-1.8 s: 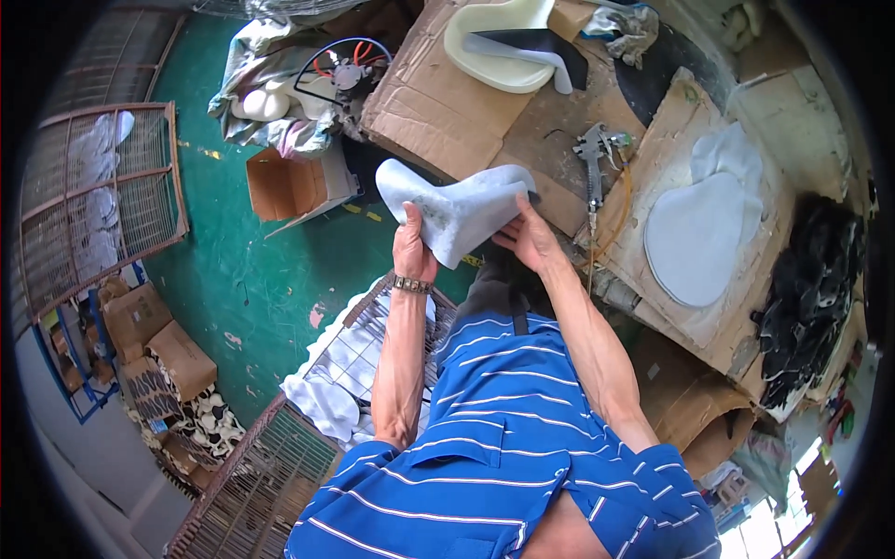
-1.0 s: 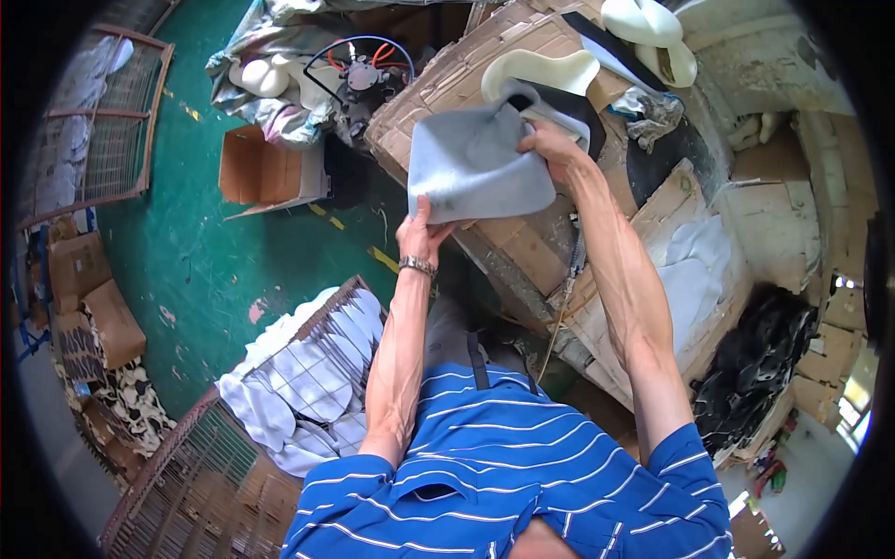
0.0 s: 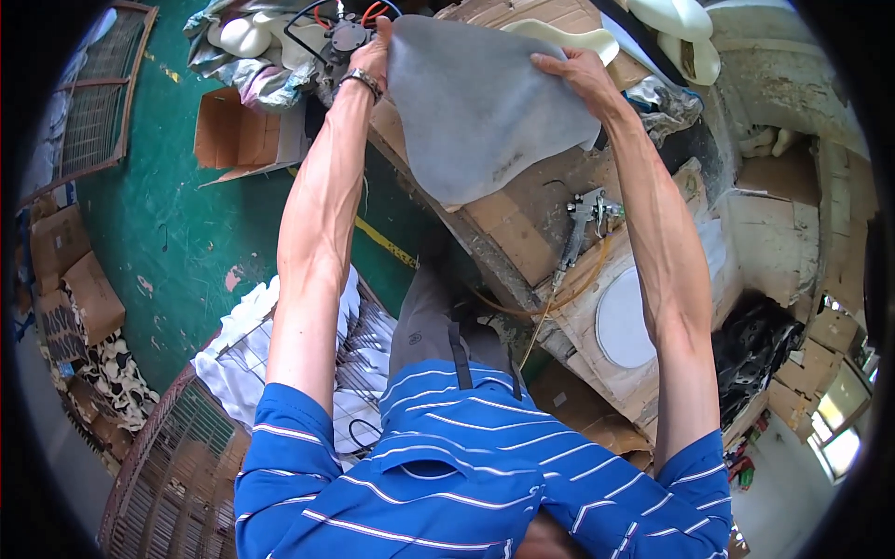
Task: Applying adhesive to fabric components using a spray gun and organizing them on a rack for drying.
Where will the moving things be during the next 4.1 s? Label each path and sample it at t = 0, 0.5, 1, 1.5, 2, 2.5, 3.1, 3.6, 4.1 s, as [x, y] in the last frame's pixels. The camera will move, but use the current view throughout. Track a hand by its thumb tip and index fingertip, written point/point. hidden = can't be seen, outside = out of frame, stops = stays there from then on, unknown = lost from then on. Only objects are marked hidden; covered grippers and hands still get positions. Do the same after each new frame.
metal adhesive spray gun: [585, 219] [585, 219] [591, 212] [605, 224] [597, 339] [638, 462] [638, 503] [639, 515] [645, 518]
left hand: [389, 19]/[405, 40] [364, 163]/[377, 165] [385, 312]/[388, 318] [413, 242]/[417, 242] [384, 318]/[390, 322] [565, 479]/[585, 469] [607, 487]/[626, 479] [401, 340]/[402, 336] [446, 311]/[442, 298]
right hand: [534, 60]/[536, 64] [580, 58]/[600, 55] [571, 224]/[598, 218] [591, 228]/[604, 225] [600, 326]/[598, 332] [615, 457]/[643, 425] [615, 499]/[644, 480] [615, 509]/[641, 497] [624, 508]/[647, 498]

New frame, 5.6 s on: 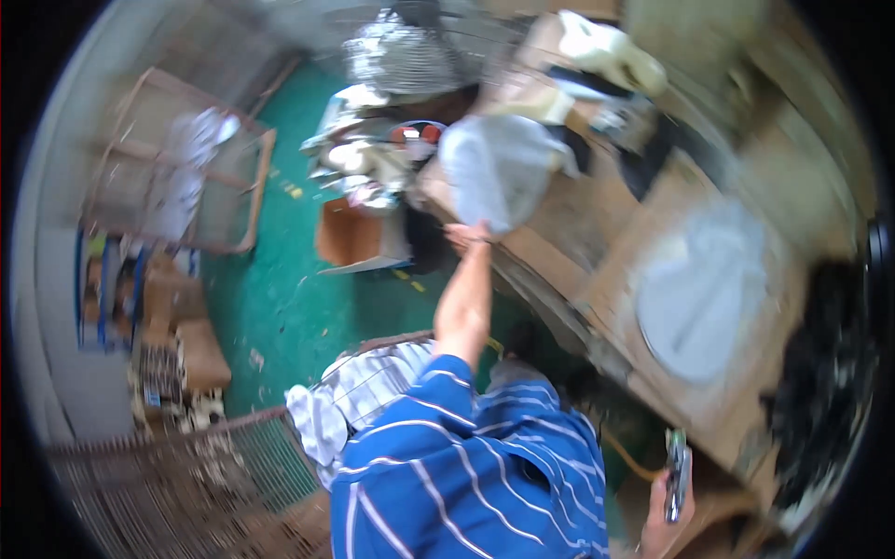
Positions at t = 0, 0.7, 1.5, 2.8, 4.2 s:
gray and black fabric saddle cover: [496, 168] [474, 175] [466, 183] [293, 240] [157, 284]
metal adhesive spray gun: [675, 472] [621, 383] [620, 384] [421, 184] hidden
left hand: [486, 221]/[457, 228] [452, 209]/[456, 211] [441, 194]/[445, 185] [300, 262]/[306, 246] [165, 319]/[166, 304]
right hand: [661, 480]/[683, 454] [615, 396]/[621, 403] [613, 381]/[621, 372] [339, 241]/[350, 224] [183, 283]/[193, 284]

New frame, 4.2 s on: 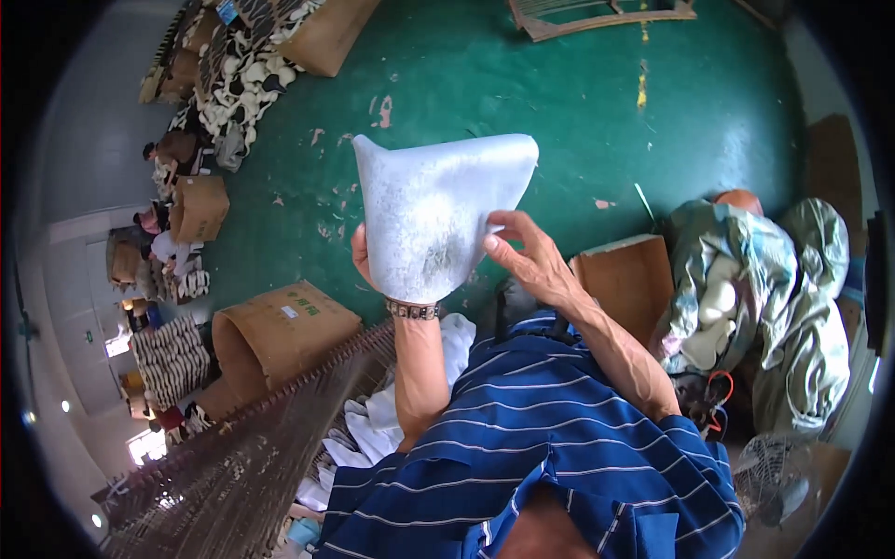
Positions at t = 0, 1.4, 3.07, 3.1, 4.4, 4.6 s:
gray and black fabric saddle cover: [434, 212] outside outside outside outside outside
left hand: [351, 230]/[385, 196] outside unknown
right hand: [490, 243]/[494, 223] outside outside outside unknown

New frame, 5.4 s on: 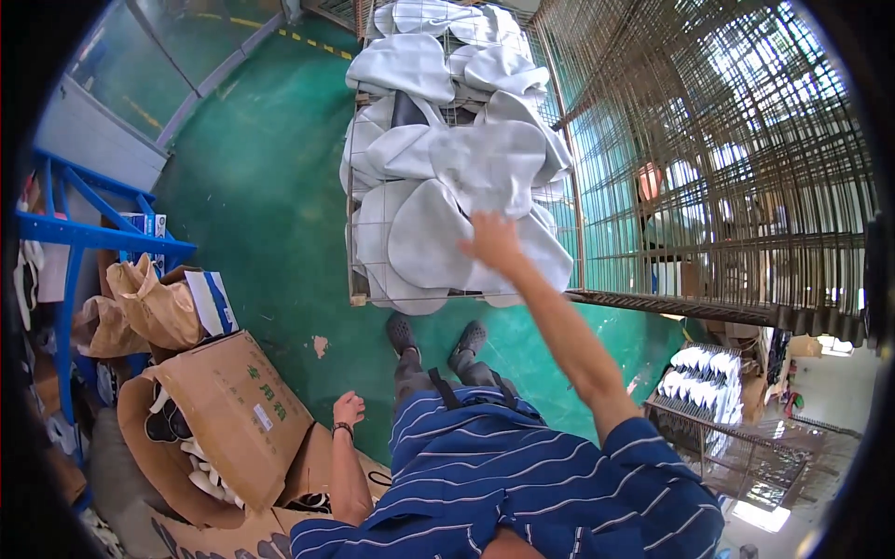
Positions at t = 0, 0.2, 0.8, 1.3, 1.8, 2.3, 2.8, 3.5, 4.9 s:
left hand: [357, 395]/[357, 389] [362, 381]/[361, 374] [510, 327]/[506, 317] [541, 358]/[534, 352] [648, 330]/[642, 329] [685, 331]/[680, 328] [697, 325]/[694, 327] [785, 329]/[783, 329] [789, 323]/[787, 324]
right hand: [464, 244]/[480, 211] [460, 339]/[460, 320] [552, 421]/[550, 419] [550, 438]/[545, 438] [620, 430]/[611, 434] [670, 405]/[664, 404] [714, 391]/[713, 390] [784, 330]/[782, 332] [789, 323]/[788, 324]

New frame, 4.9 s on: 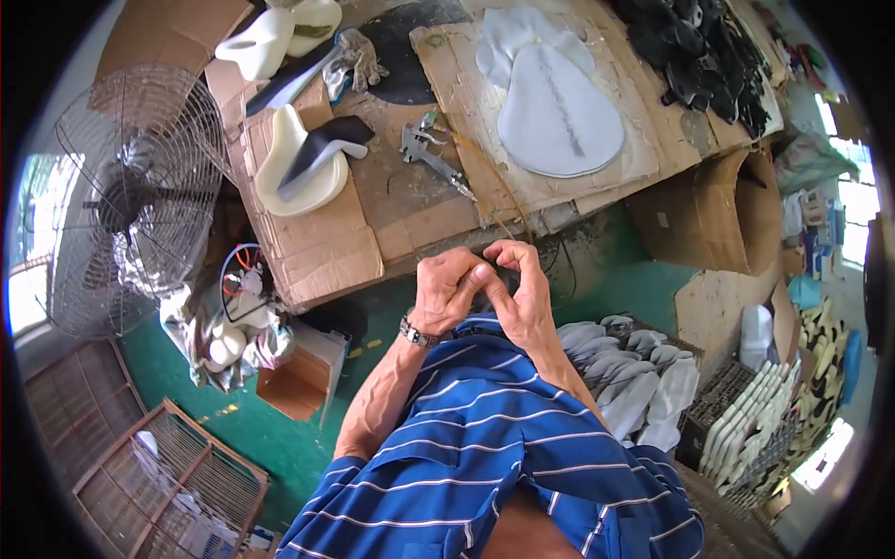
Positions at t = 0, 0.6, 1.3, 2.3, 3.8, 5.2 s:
metal adhesive spray gun: [427, 151] [427, 151] [427, 151] [460, 173] [718, 225] [741, 225]
left hand: [484, 266]/[485, 271] [528, 235]/[512, 248] [539, 284]/[531, 286] [500, 290]/[496, 290] [469, 198]/[456, 195] [493, 317]/[491, 312]
right hand: [481, 274]/[500, 258] [525, 241]/[523, 231] [544, 272]/[527, 251] [499, 187]/[489, 175] [715, 248]/[709, 234] [728, 251]/[727, 211]

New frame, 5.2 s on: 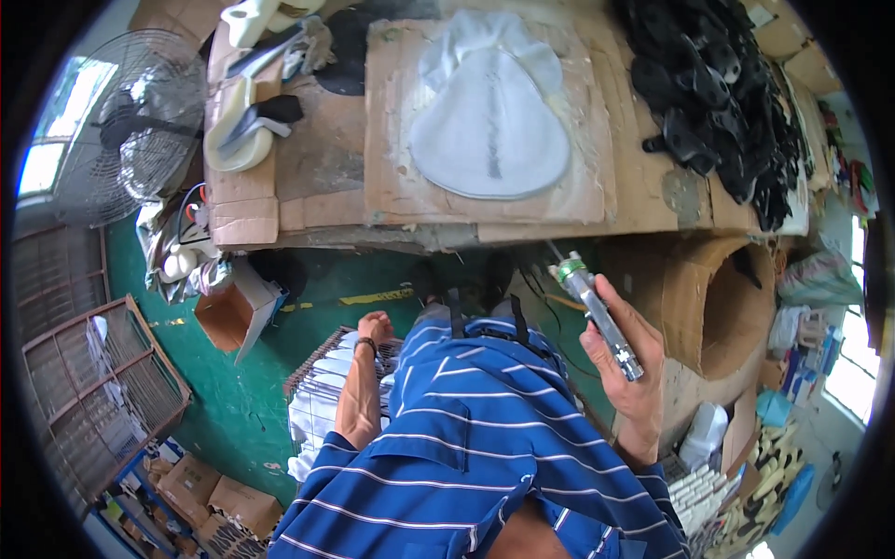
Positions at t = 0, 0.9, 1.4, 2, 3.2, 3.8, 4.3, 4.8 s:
metal adhesive spray gun: [597, 313] [602, 302] [630, 311] [658, 350] [656, 342] [639, 363] [718, 339] [721, 345]
left hand: [387, 315]/[389, 309] [391, 306]/[392, 304] [396, 304]/[395, 302] [399, 300]/[400, 296] [405, 307]/[406, 305] [410, 285]/[411, 281] [431, 210]/[429, 203] [435, 175]/[421, 166]
right hand: [587, 342]/[602, 286] [579, 323]/[597, 263] [596, 320]/[619, 270] [624, 354]/[649, 312] [623, 360]/[646, 315] [619, 377]/[640, 332] [655, 353]/[675, 305] [673, 364]/[693, 322]

